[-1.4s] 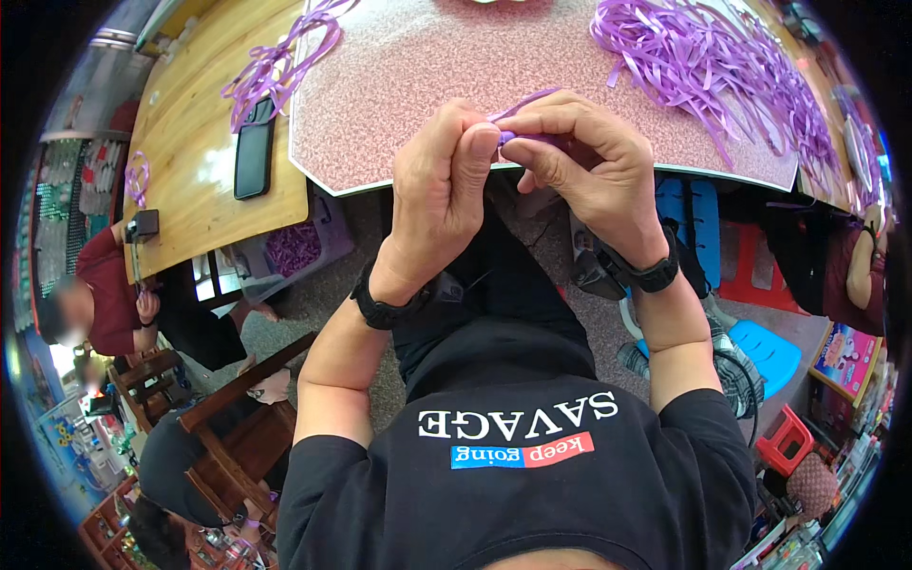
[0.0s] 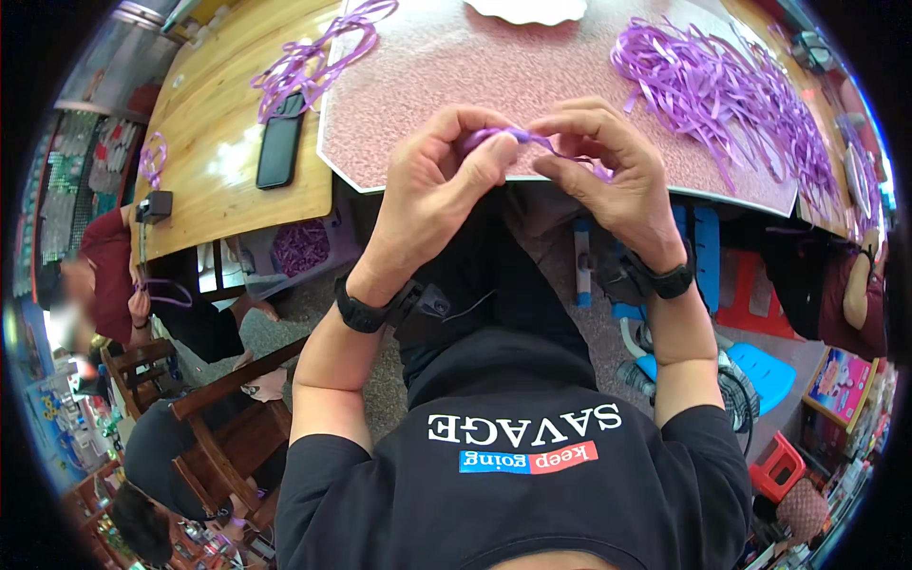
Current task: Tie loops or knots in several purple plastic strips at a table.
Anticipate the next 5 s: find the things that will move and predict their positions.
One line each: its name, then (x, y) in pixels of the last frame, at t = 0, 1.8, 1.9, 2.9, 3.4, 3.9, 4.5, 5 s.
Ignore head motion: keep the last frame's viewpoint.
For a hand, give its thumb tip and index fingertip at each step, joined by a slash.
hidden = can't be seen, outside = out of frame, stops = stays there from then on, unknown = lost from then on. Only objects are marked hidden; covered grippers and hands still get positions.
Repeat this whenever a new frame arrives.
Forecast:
purple plastic strip: (524, 137) (570, 130) (566, 132) (555, 164) (569, 183) (573, 163) (564, 183) (566, 199)
left hand: (510, 142)/(511, 131) (538, 125)/(569, 116) (530, 126)/(563, 120) (508, 148)/(509, 169) (515, 156)/(513, 150) (520, 144)/(516, 156) (513, 154)/(518, 150) (528, 158)/(523, 148)
right hand: (554, 165)/(546, 137) (631, 96)/(605, 89) (626, 100)/(600, 93) (525, 166)/(524, 147) (536, 165)/(532, 149) (541, 161)/(535, 145) (553, 128)/(538, 124) (540, 137)/(529, 145)

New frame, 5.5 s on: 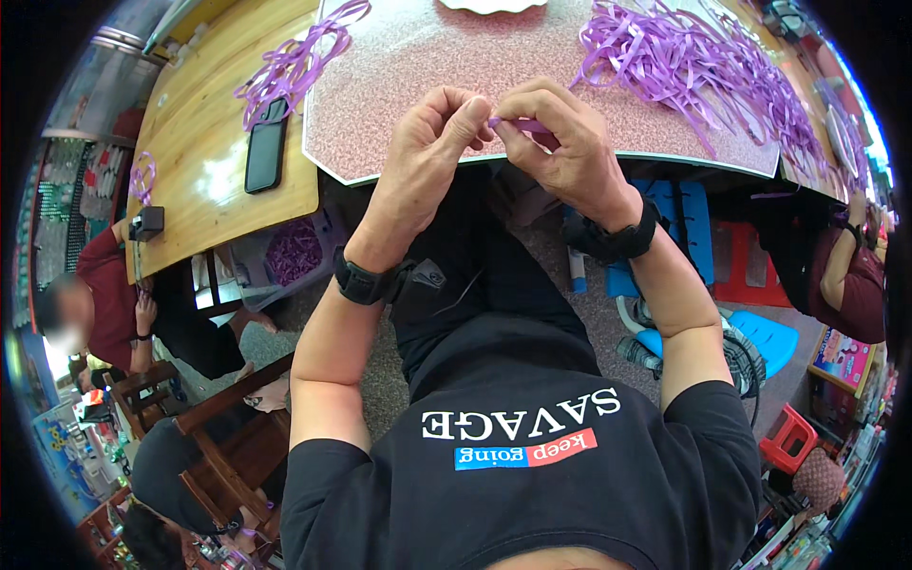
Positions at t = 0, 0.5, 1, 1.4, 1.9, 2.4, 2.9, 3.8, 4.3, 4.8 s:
purple plastic strip: (524, 127) (500, 111) (498, 106) (541, 159) (542, 160) (503, 108) (501, 103) (501, 105) (528, 111) (544, 150)
left hand: (476, 101)/(489, 112) (493, 119)/(490, 104) (496, 115)/(489, 109) (499, 115)/(494, 108) (493, 111)/(482, 101) (493, 112)/(482, 106) (484, 107)/(480, 102) (486, 107)/(489, 96) (495, 116)/(488, 111) (501, 119)/(493, 116)
right hand: (502, 124)/(502, 113) (509, 118)/(508, 102) (510, 113)/(508, 111) (517, 103)/(504, 108) (508, 106)/(503, 105) (514, 94)/(506, 115) (515, 96)/(505, 110) (508, 94)/(501, 106) (515, 114)/(507, 103) (518, 115)/(512, 111)

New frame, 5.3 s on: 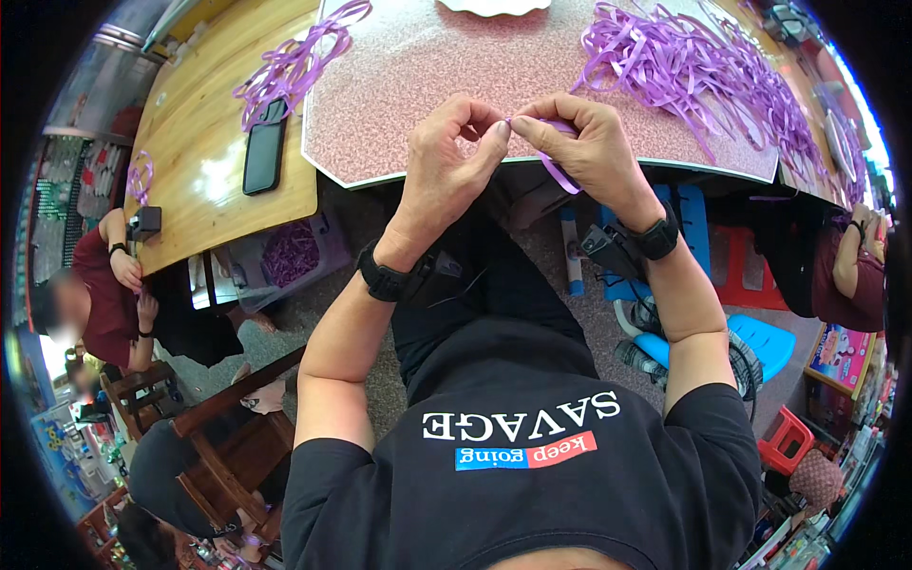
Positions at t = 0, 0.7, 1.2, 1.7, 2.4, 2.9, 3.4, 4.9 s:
purple plastic strip: (547, 157) (552, 162) (550, 134) (546, 158) (543, 135) (541, 133) (542, 140) (495, 128)
left hand: (505, 130)/(497, 126) (504, 135)/(503, 136) (510, 145)/(511, 146) (506, 131)/(519, 133) (469, 112)/(481, 109) (493, 133)/(492, 126) (478, 119)/(482, 115) (488, 141)/(476, 139)
right hand: (519, 126)/(516, 119) (519, 134)/(513, 123) (524, 137)/(524, 126) (524, 129)/(518, 120) (538, 119)/(537, 112) (519, 133)/(523, 125) (530, 123)/(526, 120) (510, 140)/(507, 133)

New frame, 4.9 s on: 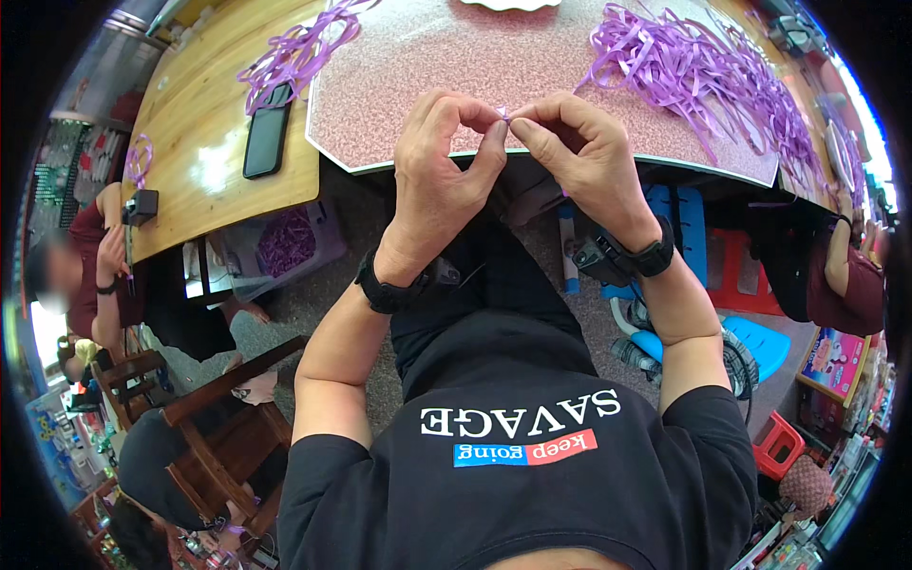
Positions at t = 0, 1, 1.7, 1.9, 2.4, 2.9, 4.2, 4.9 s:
purple plastic strip: (506, 117) (515, 136) (517, 137) (511, 133) (517, 142) (515, 133) (517, 140) (521, 119)
right hand: (521, 129)/(517, 122) (528, 138)/(521, 119) (523, 132)/(520, 118) (525, 132)/(521, 119) (523, 140)/(519, 123) (522, 131)/(526, 122) (523, 135)/(517, 116) (533, 116)/(537, 111)

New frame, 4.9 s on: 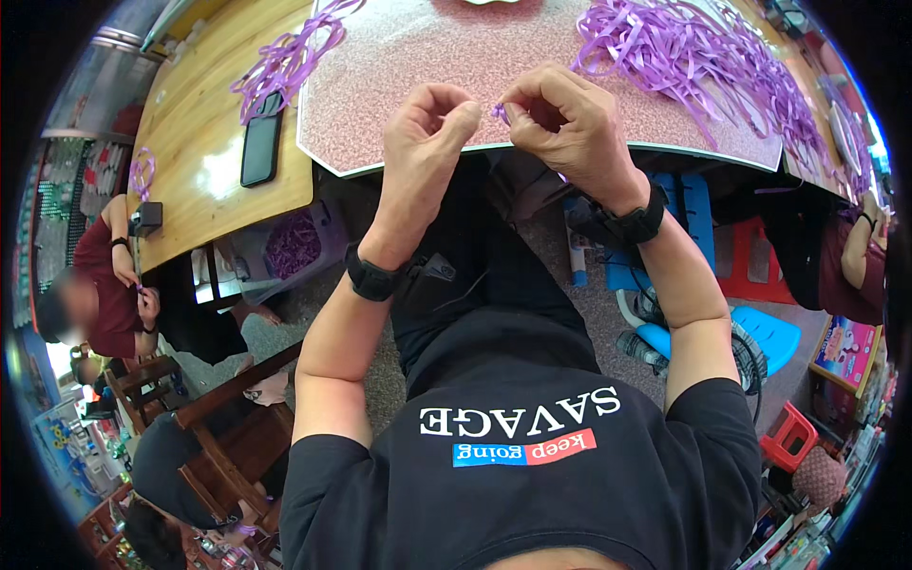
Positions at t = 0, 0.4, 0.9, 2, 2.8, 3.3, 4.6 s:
purple plastic strip: (500, 113) (500, 115) (519, 129) (499, 122) (528, 135) (518, 135) (501, 130)
left hand: (476, 111)/(472, 106) (488, 119)/(475, 114) (490, 125)/(481, 117) (484, 112)/(484, 110) (497, 117)/(499, 115) (484, 116)/(477, 102) (488, 121)/(480, 113)

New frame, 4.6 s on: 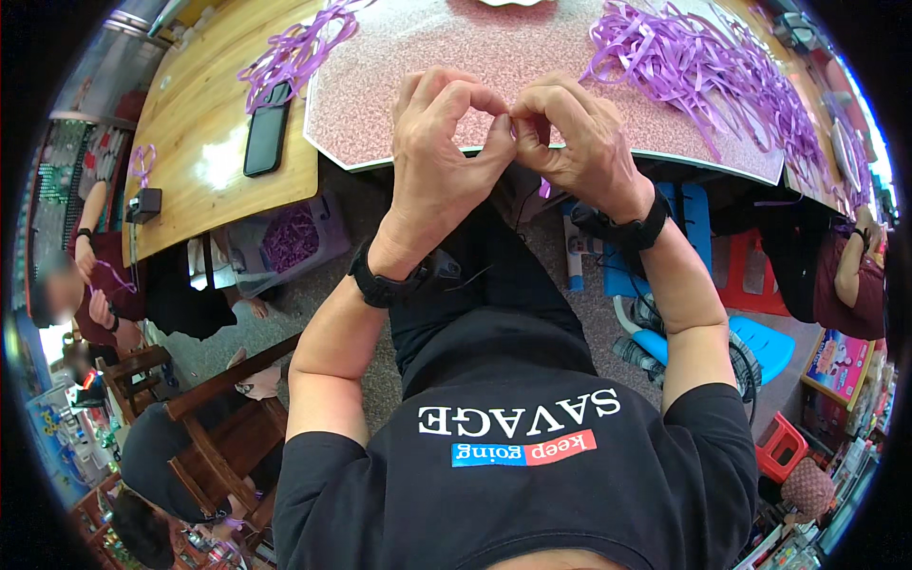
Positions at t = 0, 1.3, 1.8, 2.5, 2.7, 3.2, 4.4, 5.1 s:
purple plastic strip: (514, 131) (508, 147) (517, 153) (508, 139) (508, 142) (500, 144) (513, 145) (516, 155)
left hand: (502, 121)/(495, 112) (487, 121)/(473, 113) (503, 124)/(492, 116) (496, 126)/(489, 117) (497, 129)/(485, 119) (501, 125)/(498, 105) (489, 121)/(477, 114) (489, 122)/(483, 118)
right hand: (519, 124)/(521, 108) (518, 113)/(521, 102) (525, 117)/(524, 105) (515, 123)/(511, 116) (514, 119)/(507, 119) (517, 119)/(508, 112) stops

